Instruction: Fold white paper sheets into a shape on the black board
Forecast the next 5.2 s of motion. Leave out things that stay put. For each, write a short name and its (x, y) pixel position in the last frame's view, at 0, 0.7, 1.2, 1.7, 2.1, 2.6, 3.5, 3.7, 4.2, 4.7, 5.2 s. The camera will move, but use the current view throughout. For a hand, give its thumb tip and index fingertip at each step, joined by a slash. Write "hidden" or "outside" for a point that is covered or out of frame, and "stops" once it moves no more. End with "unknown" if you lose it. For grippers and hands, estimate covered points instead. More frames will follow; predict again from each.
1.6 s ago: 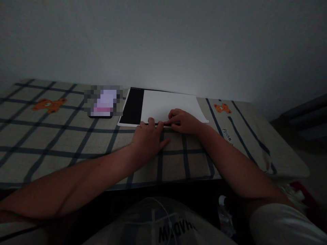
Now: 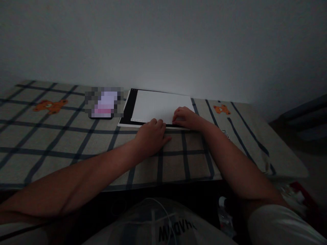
white paper sheet: (163, 108) (163, 108) (164, 108) (164, 108) (169, 109) (173, 106) (171, 104) (171, 104) (168, 103) (162, 104) (160, 104)
left hand: (171, 138)/(165, 128) (168, 136)/(154, 123) (161, 130)/(147, 124) (161, 128)/(146, 122) (160, 129)/(150, 123) (164, 123)/(158, 118) (164, 115)/(162, 116) (165, 115)/(163, 115) (161, 111)/(160, 112) (164, 114)/(162, 116) (164, 115)/(164, 116)
right hand: (174, 123)/(174, 123) (183, 124)/(183, 124) (191, 125)/(191, 125) (199, 125)/(191, 124) (176, 120)/(174, 119) (176, 120)/(175, 122) (170, 116)/(169, 115) (169, 116)/(169, 116) (176, 112)/(175, 113) (171, 114)/(170, 114) (171, 116)/(170, 116)

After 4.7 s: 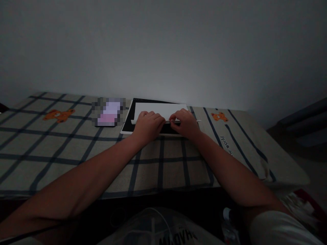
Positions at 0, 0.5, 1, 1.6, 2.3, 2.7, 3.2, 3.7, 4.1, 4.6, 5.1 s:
white paper sheet: (162, 112) (161, 113) (157, 111) (148, 113) (148, 113) (157, 111) (171, 109) (169, 113) (178, 112) (178, 111) (179, 114)
left hand: (164, 122)/(162, 124) (165, 123)/(164, 124) (161, 119)/(160, 119) (162, 120)/(159, 122) (162, 122)/(160, 123) (165, 122)/(163, 125) (156, 115)/(155, 117) (165, 122)/(163, 125) (159, 117)/(158, 119) (157, 114)/(156, 116) (159, 117)/(158, 118)
right hand: (171, 122)/(170, 122) (171, 124)/(170, 123) (178, 120)/(176, 120) (179, 119)/(178, 119) (188, 114)/(188, 115) (172, 122)/(172, 123) (184, 116)/(184, 119) (172, 122)/(171, 122) (177, 118)/(178, 119) (181, 117)/(182, 118) (177, 121)/(178, 120)

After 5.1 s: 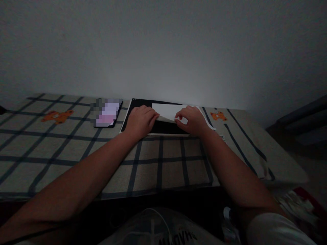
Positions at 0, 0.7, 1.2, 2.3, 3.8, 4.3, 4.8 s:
white paper sheet: (178, 114) (181, 118) stops
left hand: (158, 117)/(157, 118) (165, 124)/(164, 124) (165, 126)/(163, 125) (166, 127)/(165, 126) stops
right hand: (176, 121)/(177, 120) (169, 123)/(168, 124) (166, 126)/(165, 125) (168, 126)/(168, 125) stops

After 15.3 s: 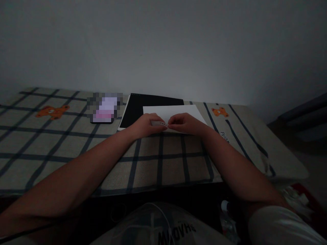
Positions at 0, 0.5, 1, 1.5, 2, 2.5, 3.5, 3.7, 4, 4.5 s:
white paper sheet: (173, 118) (173, 117) (170, 118) (171, 118) (165, 120) (165, 120) (166, 120) stops

